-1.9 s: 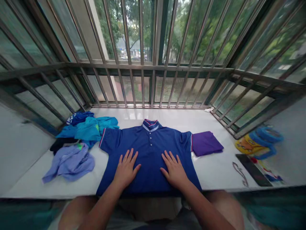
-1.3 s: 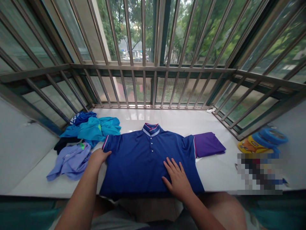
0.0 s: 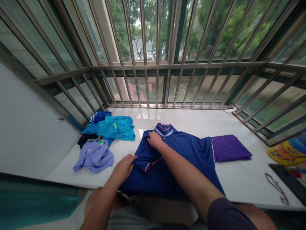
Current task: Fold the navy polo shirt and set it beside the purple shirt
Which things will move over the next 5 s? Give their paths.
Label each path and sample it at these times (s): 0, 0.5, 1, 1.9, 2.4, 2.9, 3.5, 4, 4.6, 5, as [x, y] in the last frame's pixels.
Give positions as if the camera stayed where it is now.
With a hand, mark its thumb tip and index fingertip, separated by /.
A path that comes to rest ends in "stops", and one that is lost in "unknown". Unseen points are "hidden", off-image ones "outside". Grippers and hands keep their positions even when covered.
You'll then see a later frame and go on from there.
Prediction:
left hand: [130, 164]/[138, 157] [125, 166]/[131, 161] [137, 153]/[138, 149] [140, 157]/[140, 148] [195, 143]/[197, 149] [199, 145]/[198, 148] [187, 148]/[191, 144] [160, 135]/[162, 129] [149, 135]/[151, 137] [137, 145]/[143, 144]
right hand: [147, 138]/[149, 136] [134, 143]/[134, 139] [135, 193]/[135, 168] [208, 153]/[210, 155] [208, 149]/[212, 150] [193, 180]/[185, 170] [211, 168]/[211, 170] [192, 142]/[189, 139] [178, 137]/[173, 134] [193, 151]/[184, 146]

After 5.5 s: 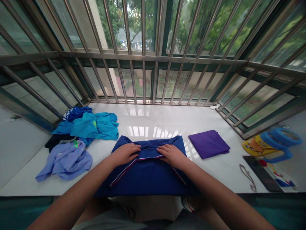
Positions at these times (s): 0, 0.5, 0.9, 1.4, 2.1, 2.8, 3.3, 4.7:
navy polo shirt: [149, 167] [149, 167] [149, 167] [150, 163] [149, 173] [149, 167] stops
left hand: [139, 155]/[143, 152] [124, 145]/[133, 142] [121, 142]/[123, 141] [113, 141]/[117, 140] [117, 153]/[116, 149] [117, 140]/[117, 136] [112, 157]/[108, 159] [121, 154]/[117, 149]
right hand: [161, 160]/[156, 150] [165, 154]/[160, 151] [180, 141]/[176, 139] [187, 138]/[184, 136] [178, 155]/[175, 149] [181, 135]/[180, 132] [188, 154]/[189, 156] [183, 156]/[187, 156]

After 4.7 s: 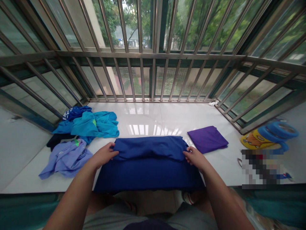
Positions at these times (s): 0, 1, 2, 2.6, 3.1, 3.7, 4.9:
navy polo shirt: [150, 163] [147, 156] [157, 157] [156, 157] [155, 156] [159, 157] [156, 156]
left hand: [121, 151]/[117, 147] [107, 133]/[110, 127] [113, 157]/[117, 154] [117, 155]/[117, 152] [112, 154]/[116, 151] [112, 155]/[116, 153] [115, 151]/[114, 153]
right hand: [182, 151]/[186, 151] [170, 152]/[168, 144] [131, 155]/[130, 153] [129, 158]/[124, 144] [131, 150]/[133, 150] [125, 131]/[130, 128] [121, 157]/[122, 155]

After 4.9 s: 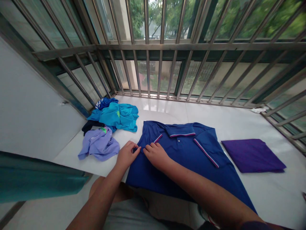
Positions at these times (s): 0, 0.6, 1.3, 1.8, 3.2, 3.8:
navy polo shirt: [182, 161] [179, 161] [177, 163] stops
left hand: [139, 147]/[138, 149] [139, 147]/[137, 150] [139, 140]/[138, 143] [147, 124]/[151, 119] [142, 122]/[143, 123] [161, 125]/[161, 127]
right hand: [145, 154]/[145, 152] [201, 153]/[199, 148] [218, 158]/[211, 152] [190, 127]/[188, 127] unknown

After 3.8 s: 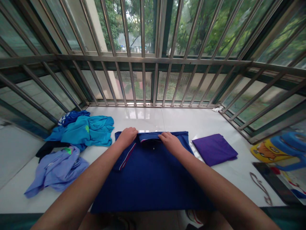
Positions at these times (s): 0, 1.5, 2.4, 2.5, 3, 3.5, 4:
navy polo shirt: [153, 169] [153, 172] [154, 179] [154, 180] [153, 178] [154, 175] [154, 186]
left hand: [136, 134]/[137, 136] [119, 138]/[119, 138] [103, 182]/[113, 174] [108, 171]/[116, 165] [123, 160]/[124, 148] [121, 146]/[117, 147] [97, 195]/[108, 188]
right hand: [163, 140]/[159, 138] [184, 138]/[181, 137] [207, 177]/[195, 170] [198, 170]/[190, 164] [179, 157]/[177, 146] [183, 150]/[182, 147] [208, 196]/[193, 185]

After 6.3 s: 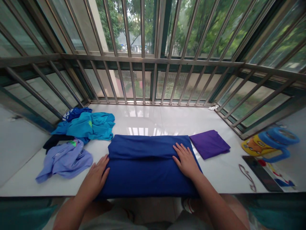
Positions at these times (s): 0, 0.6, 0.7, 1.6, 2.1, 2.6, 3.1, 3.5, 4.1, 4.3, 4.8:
navy polo shirt: [151, 166] [151, 166] [151, 166] [151, 172] [150, 171] [151, 171] [152, 171] [153, 171] [152, 172] [152, 172] [166, 173]
left hand: [108, 169]/[112, 160] [123, 143]/[124, 135] [122, 143]/[122, 138] unknown
right hand: [174, 156]/[172, 146] [179, 144]/[176, 134] [180, 144]/[177, 138] [203, 181]/[194, 171] [187, 158]/[189, 151] [194, 166]/[201, 169] [194, 167]/[198, 172] [194, 167]/[198, 172] [195, 167]/[198, 172] [195, 167]/[198, 171] [211, 162]/[214, 165]

